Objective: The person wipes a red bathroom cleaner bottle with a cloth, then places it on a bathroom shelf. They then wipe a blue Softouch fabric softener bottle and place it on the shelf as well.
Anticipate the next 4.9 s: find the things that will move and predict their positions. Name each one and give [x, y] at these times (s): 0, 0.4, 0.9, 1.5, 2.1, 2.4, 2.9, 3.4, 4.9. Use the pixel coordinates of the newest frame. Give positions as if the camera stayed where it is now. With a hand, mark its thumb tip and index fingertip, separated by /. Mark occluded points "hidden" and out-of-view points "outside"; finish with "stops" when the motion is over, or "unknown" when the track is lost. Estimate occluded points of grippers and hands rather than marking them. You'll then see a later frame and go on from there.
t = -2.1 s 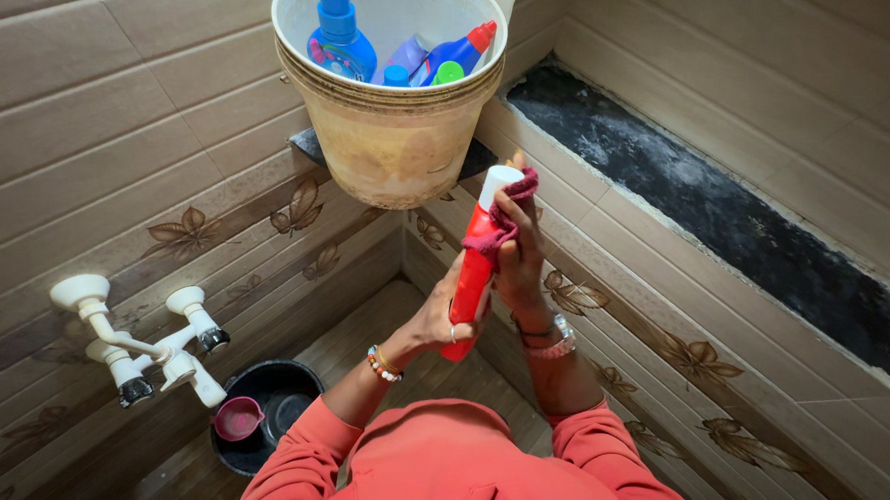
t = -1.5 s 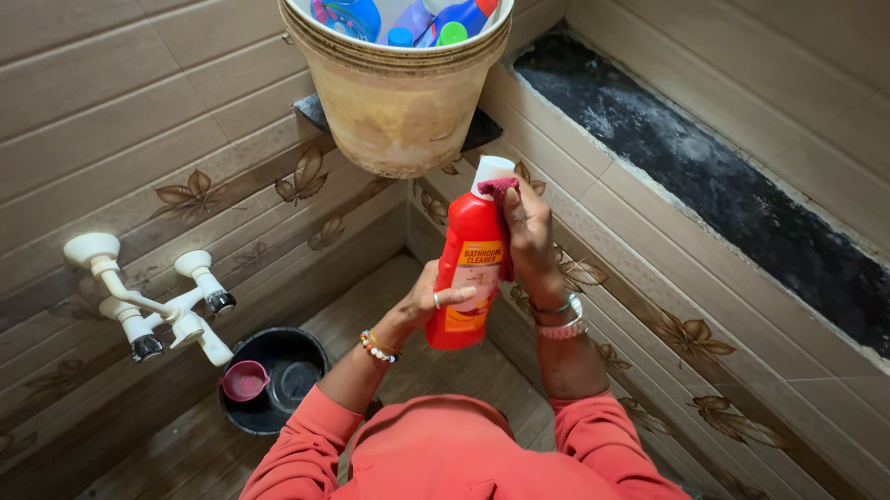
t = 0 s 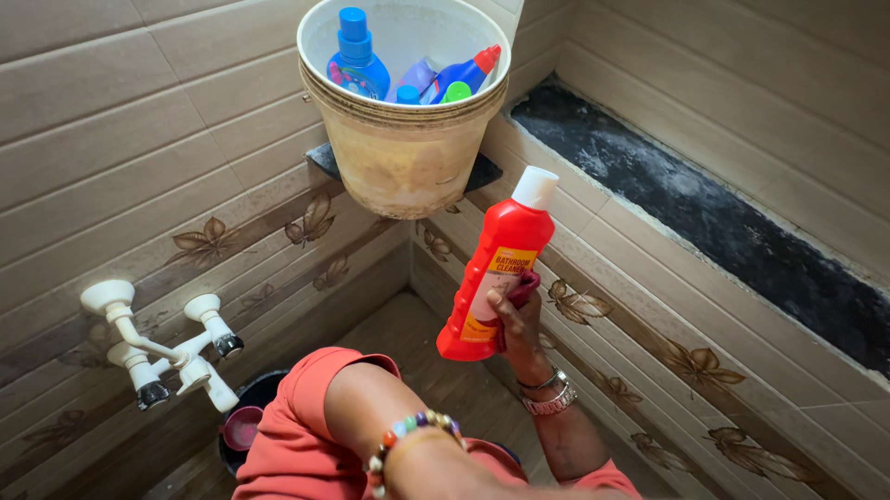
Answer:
red bathroom cleaner bottle: [498, 271] [479, 280] [482, 273] [484, 257] [465, 252] [461, 269] [454, 267] [468, 278] [481, 285]
dark pink cloth: [521, 292] [505, 297] [506, 289] [505, 279] [496, 271] [508, 259] [461, 275] [491, 257] [530, 209]
left hand: [614, 379]/[649, 324] [592, 378]/[622, 324] [549, 392]/[573, 337] [454, 291]/[447, 257] [450, 273]/[452, 269] [447, 280]/[460, 271] [441, 281]/[454, 265] [445, 278]/[475, 284] [467, 298]/[469, 289]
right hand: [489, 295]/[485, 267] [473, 306]/[477, 275] [473, 296]/[478, 271] [473, 282]/[483, 257] [474, 274]/[476, 250] [501, 259]/[498, 232] [451, 300]/[467, 245] [481, 273]/[491, 231] [543, 224]/[496, 195]

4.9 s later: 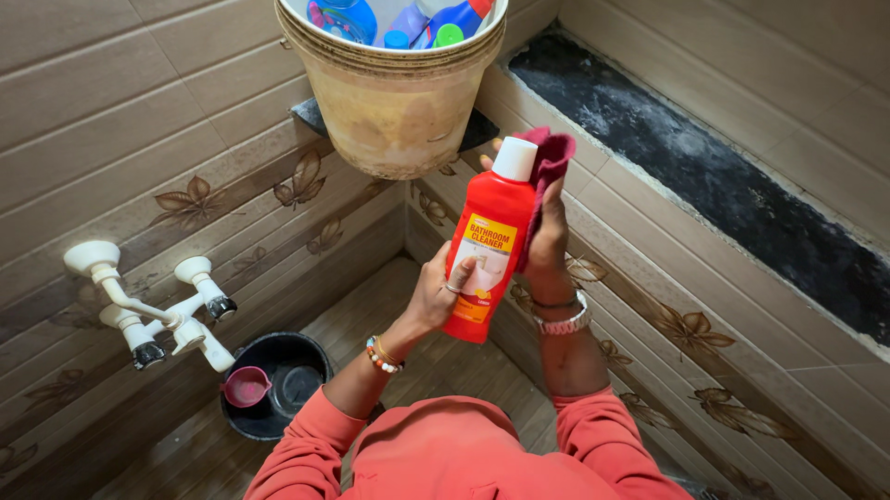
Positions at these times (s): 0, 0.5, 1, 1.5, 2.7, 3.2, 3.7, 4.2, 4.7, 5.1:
red bathroom cleaner bottle: [488, 246] [479, 258] [479, 236] [469, 232] [474, 231] [469, 216] [475, 226] [476, 241] [464, 251] [469, 256]
dark pink cloth: [548, 167] [479, 174] [533, 177] [525, 165] [512, 185] [486, 217] [501, 221] [514, 219] [485, 233] [497, 243]
left hand: [473, 258]/[475, 249] [453, 258]/[491, 289] [449, 257]/[466, 246] [444, 233]/[469, 228] [462, 239]/[471, 229] [463, 232]/[462, 222] [470, 243]/[469, 227] [471, 251]/[473, 234] [463, 263]/[459, 251] [459, 262]/[470, 251]
right hand: [561, 183]/[511, 149] [550, 202]/[474, 209] [498, 203]/[488, 181] [505, 194]/[487, 169] [519, 153]/[483, 154] [481, 188]/[512, 149] [523, 162]/[493, 163] [494, 180]/[481, 161] [488, 179]/[487, 175] [519, 184]/[487, 173]

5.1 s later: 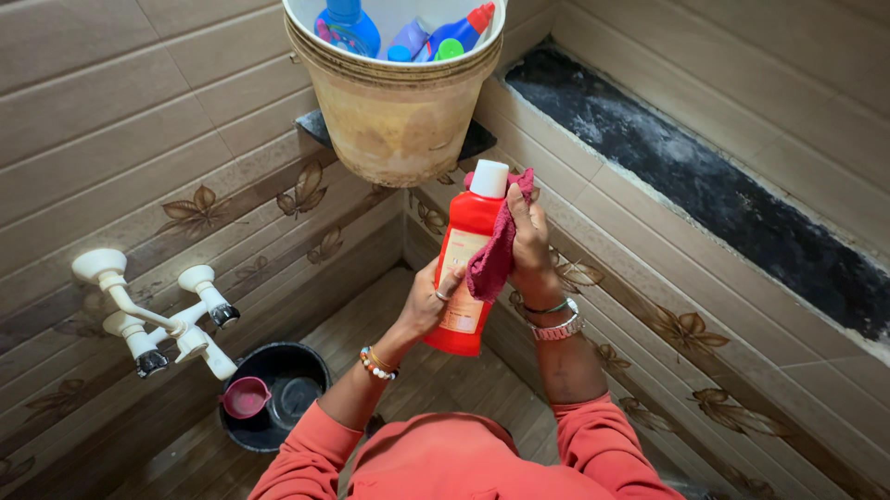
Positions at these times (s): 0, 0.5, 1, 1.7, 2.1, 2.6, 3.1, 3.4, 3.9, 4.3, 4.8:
red bathroom cleaner bottle: [469, 261] [452, 233] [470, 243] [462, 220] [484, 248] [482, 258] [467, 231] [467, 235] [494, 271] [473, 225] [457, 207]
dark pink cloth: [496, 247] [465, 280] [494, 241] [473, 276] [520, 231] [531, 250] [479, 259] [487, 248] [548, 267] [481, 250] [465, 306]
left hand: [460, 268]/[469, 257] [449, 249]/[458, 236] [461, 253]/[467, 240] [444, 229]/[462, 212] [456, 240]/[489, 242] [459, 251]/[481, 253] [461, 254]/[454, 244] [477, 272]/[460, 250] [466, 263]/[498, 264] [449, 232]/[472, 223] [435, 211]/[460, 209]
right hand: [516, 189]/[484, 180] [471, 253]/[478, 208] [499, 207]/[525, 161] [476, 239]/[508, 192] [543, 180]/[504, 156] [539, 186]/[482, 159] [480, 220]/[498, 181] [478, 205]/[487, 177] [541, 203]/[496, 203] [522, 190]/[474, 166] [485, 268]/[497, 227]

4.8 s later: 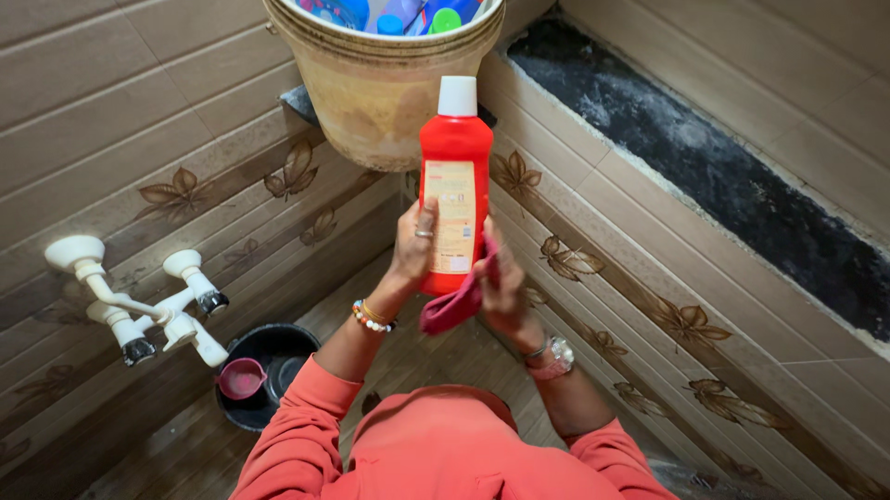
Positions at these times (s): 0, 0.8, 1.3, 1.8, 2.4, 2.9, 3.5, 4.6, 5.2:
red bathroom cleaner bottle: [453, 194] [454, 203] [479, 232] [481, 249] [466, 234] [453, 229] [466, 227] [472, 238] [467, 248]
dark pink cloth: [459, 299] [460, 245] [517, 166] [534, 184] [500, 189] [495, 205] [503, 169] [594, 123] [499, 166]
left hand: [430, 199]/[457, 196] [431, 210]/[453, 199] [451, 227]/[483, 230] [453, 234]/[499, 263] [462, 254]/[460, 231] [425, 226]/[462, 228] [434, 228]/[470, 229] [455, 242]/[476, 235] [472, 267]/[472, 239]
right hand: [481, 259]/[495, 217] [456, 264]/[461, 218] [538, 159]/[502, 120] [551, 172]/[483, 178] [510, 171]/[486, 159] [487, 198]/[497, 162] [497, 181]/[512, 137] [562, 134]/[584, 88] [479, 168]/[484, 156]

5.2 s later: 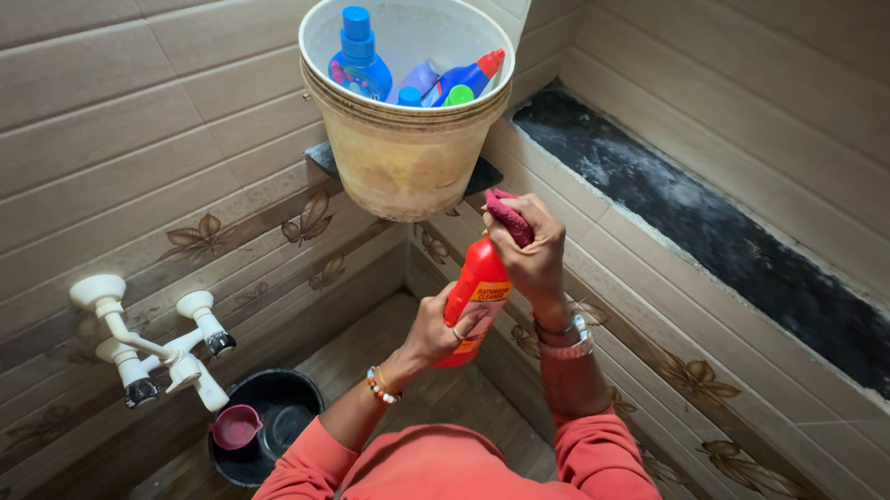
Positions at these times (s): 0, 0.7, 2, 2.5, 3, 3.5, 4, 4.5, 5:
red bathroom cleaner bottle: [477, 292] [460, 296] [451, 250] [440, 239] [437, 251] [438, 259] [443, 274] [447, 278] [445, 283]
dark pink cloth: [508, 217] [480, 223] [471, 296] [463, 292] [523, 314] [501, 321] [548, 276] [519, 296] [513, 272]
left hand: [482, 310]/[481, 284] [467, 308]/[461, 288] [440, 259]/[462, 253] [432, 244]/[452, 235] [416, 249]/[446, 239] [461, 274]/[451, 257] [467, 293]/[447, 232] [466, 294]/[468, 277] [473, 308]/[467, 252]
right hand: [490, 218]/[493, 208] [462, 235]/[464, 219] [468, 306]/[490, 250] [460, 300]/[468, 254] [507, 344]/[536, 299] [515, 309]/[516, 282] [547, 273]/[548, 245] [480, 298]/[490, 257] [512, 256]/[496, 274]

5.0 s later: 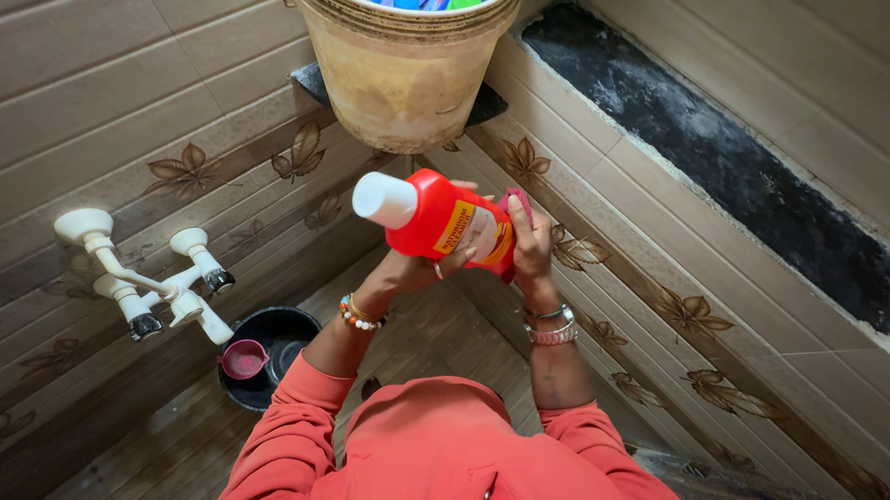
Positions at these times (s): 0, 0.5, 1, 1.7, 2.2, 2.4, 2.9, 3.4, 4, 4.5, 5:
red bathroom cleaner bottle: [445, 222] [459, 184] [484, 235] [492, 238] [495, 213] [485, 230] [475, 223] [474, 230] [474, 227] [472, 215] [465, 203]
dark pink cloth: [517, 215] [498, 238] [542, 188] [541, 184] [531, 194] [536, 181] [514, 207] [602, 198] [507, 176] [511, 195] [502, 249]
left hand: [473, 250]/[470, 190] [449, 205]/[451, 190] [468, 226]/[469, 231] [470, 224]/[486, 216] [497, 264]/[480, 219] [484, 257]/[485, 232] [467, 238]/[478, 229] [474, 254]/[472, 233] [478, 260]/[471, 226] [464, 242]/[474, 218] [452, 221]/[471, 208]
right hand: [517, 198]/[499, 217] [497, 237]/[482, 228] [544, 204]/[510, 173] [510, 203]/[505, 161] [500, 189]/[522, 161] [548, 171]/[510, 156] [511, 193]/[505, 168] [647, 191]/[641, 142] [503, 167]/[520, 122] [516, 189]/[531, 140] [501, 245]/[520, 208]

